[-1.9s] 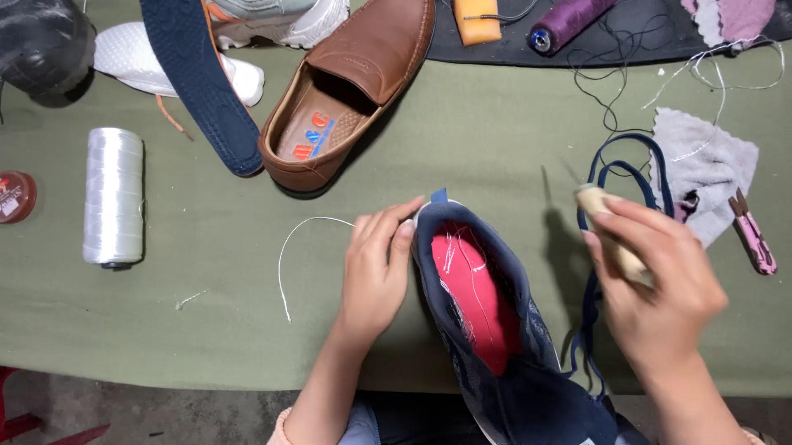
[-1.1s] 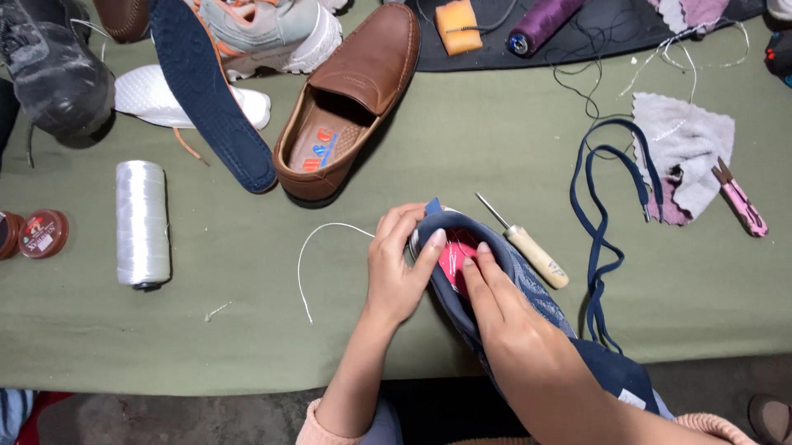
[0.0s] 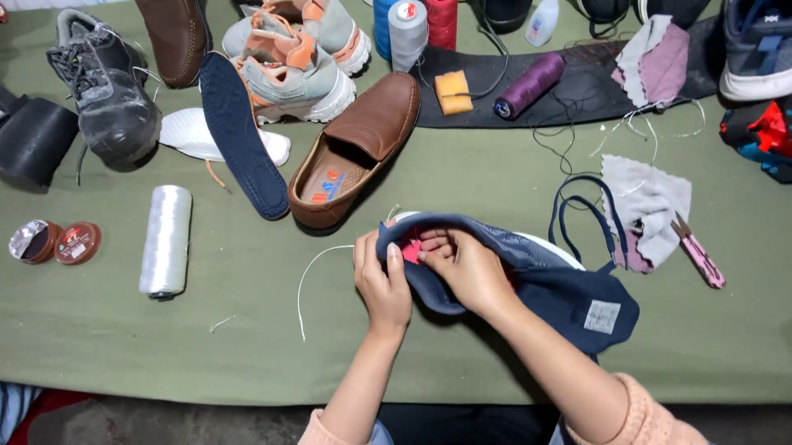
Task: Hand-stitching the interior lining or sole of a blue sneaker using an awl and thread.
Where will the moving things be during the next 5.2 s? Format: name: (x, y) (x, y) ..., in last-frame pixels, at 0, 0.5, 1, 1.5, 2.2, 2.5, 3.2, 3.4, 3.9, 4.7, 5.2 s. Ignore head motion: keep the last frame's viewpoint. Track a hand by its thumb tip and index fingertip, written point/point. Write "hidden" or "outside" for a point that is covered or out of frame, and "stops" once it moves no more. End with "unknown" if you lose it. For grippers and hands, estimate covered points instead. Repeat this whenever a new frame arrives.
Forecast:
blue sneaker with pink interior: (514, 278) (515, 272) (514, 276) (513, 276) (512, 264) (510, 288) (519, 289) (505, 288) (508, 281) (505, 276) (497, 270)
wooden-handled awl: (510, 273) (510, 273) (510, 273) (510, 273) (510, 273) (510, 273) (614, 244) (561, 292) (470, 265) (461, 257) (510, 265)
left hand: (389, 244)/(394, 229) (392, 246)/(399, 236) (395, 248)/(397, 234) (398, 248)/(398, 236) (388, 248)/(395, 225) (381, 286)/(381, 251) (404, 235)/(398, 225) (406, 236)/(414, 211) (386, 233)/(391, 227) stops
right hand: (422, 257)/(423, 241) (411, 246)/(414, 246) (411, 253)/(419, 248) (419, 238)/(422, 247) (472, 305)/(464, 286) (624, 242)/(619, 227) (614, 224)/(621, 217) (558, 315)/(553, 282) (473, 280)/(471, 260) (462, 270)/(462, 260) (500, 265)/(512, 259)

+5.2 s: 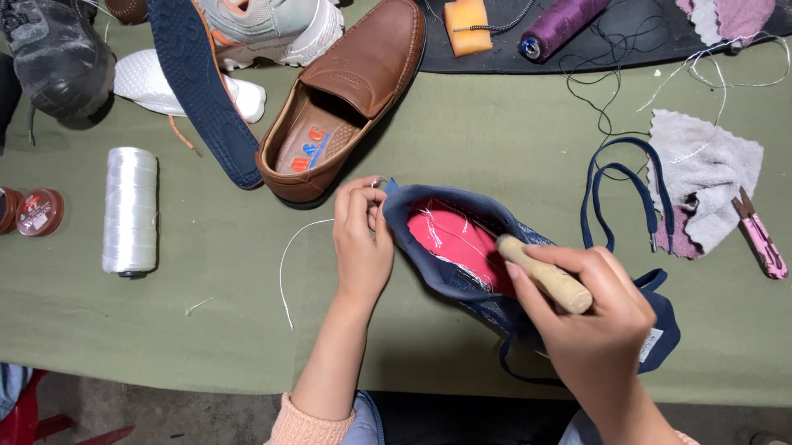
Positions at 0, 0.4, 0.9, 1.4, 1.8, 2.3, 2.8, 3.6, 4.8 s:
blue sneaker with pink interior: (514, 266) (524, 266) (536, 271) stops
wooden-handled awl: (532, 265) (479, 252) (476, 252) (483, 250) (477, 248) (475, 250) (475, 250) (478, 248) (497, 256)
white stitching thread: (297, 232) (299, 230) (340, 225) (268, 219) (277, 220) stops
left hand: (379, 203)/(386, 202) (377, 207)/(382, 206) (356, 240)/(341, 251) (348, 234)/(341, 211) (380, 213)/(387, 204) stops
right hand: (518, 259)/(534, 255) (483, 262)/(485, 243) (476, 266)/(481, 246) (481, 261)/(488, 242) (476, 264)/(481, 243) (475, 264)/(479, 243) (475, 264)/(479, 245) (478, 262)/(482, 243) (498, 266)/(504, 251)

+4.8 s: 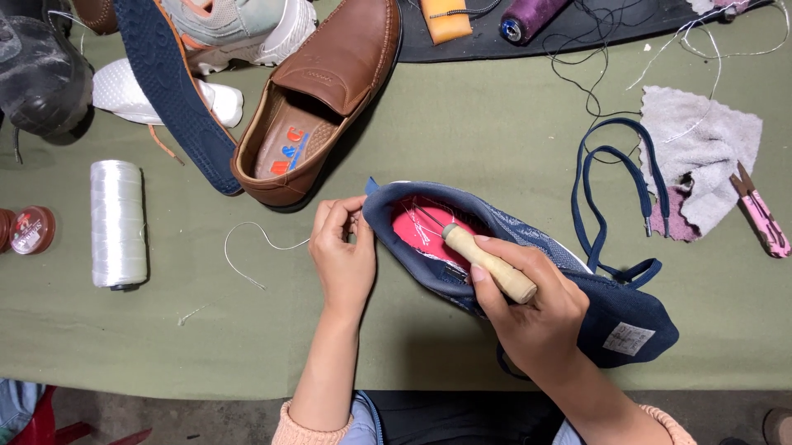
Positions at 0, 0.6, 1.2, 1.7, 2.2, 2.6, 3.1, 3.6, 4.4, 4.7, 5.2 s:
wooden-handled awl: (474, 253) (454, 249) stops
right hand: (480, 262)/(484, 246) (455, 260)/(461, 241) (453, 258)/(457, 234) (454, 259)/(458, 237) (458, 256)/(459, 236) (456, 258)/(460, 239) (456, 259)/(460, 237) (456, 256)/(454, 233) stops

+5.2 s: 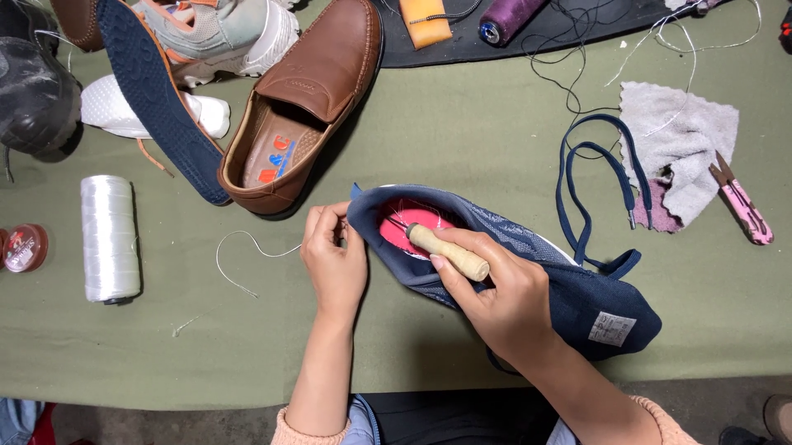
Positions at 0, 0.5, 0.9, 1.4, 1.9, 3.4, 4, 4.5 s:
wooden-handled awl: (434, 245) (436, 247) (437, 244) (438, 248) (437, 246) (426, 220) (432, 237) (441, 242)
right hand: (437, 256)/(434, 238) (438, 254)/(433, 238) (439, 254)/(434, 236) (439, 258)/(434, 239) (439, 256)/(434, 237) (415, 228)/(423, 211) (421, 239)/(420, 220) (429, 245)/(440, 235)

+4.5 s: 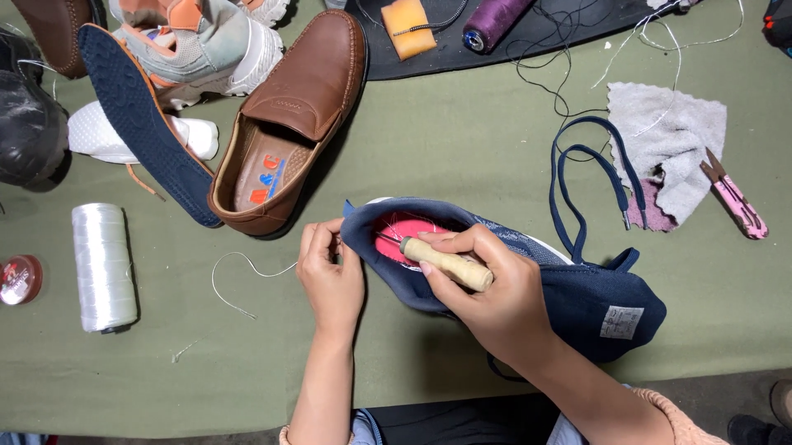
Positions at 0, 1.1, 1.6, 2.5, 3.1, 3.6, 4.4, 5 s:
right hand: (422, 262)/(433, 250) (446, 275)/(431, 251) (442, 282)/(430, 255) (440, 267)/(434, 249) stops

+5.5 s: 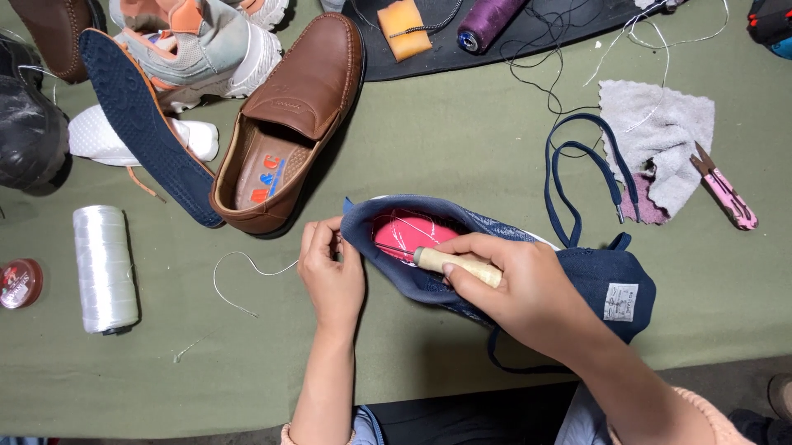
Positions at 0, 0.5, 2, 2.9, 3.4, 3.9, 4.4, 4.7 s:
wooden-handled awl: (443, 262) (450, 255) (587, 207) stops
white stitching thread: (246, 256) (242, 252) (247, 248) (255, 243) (260, 238) (258, 244) (258, 252) (255, 258)
left hand: (340, 230)/(353, 227) (344, 230)/(352, 226) (347, 228)/(350, 224) (299, 236)/(324, 246) (290, 239)/(315, 249) (293, 231)/(315, 244) (287, 241)/(304, 250) (277, 243)/(298, 254)
right hand: (454, 267)/(439, 252) (458, 254)/(483, 257) (431, 249)/(397, 227) (420, 257)/(422, 244) (421, 251)/(420, 272) (415, 236)/(417, 273) (415, 234)/(408, 268) (414, 232)/(407, 266)

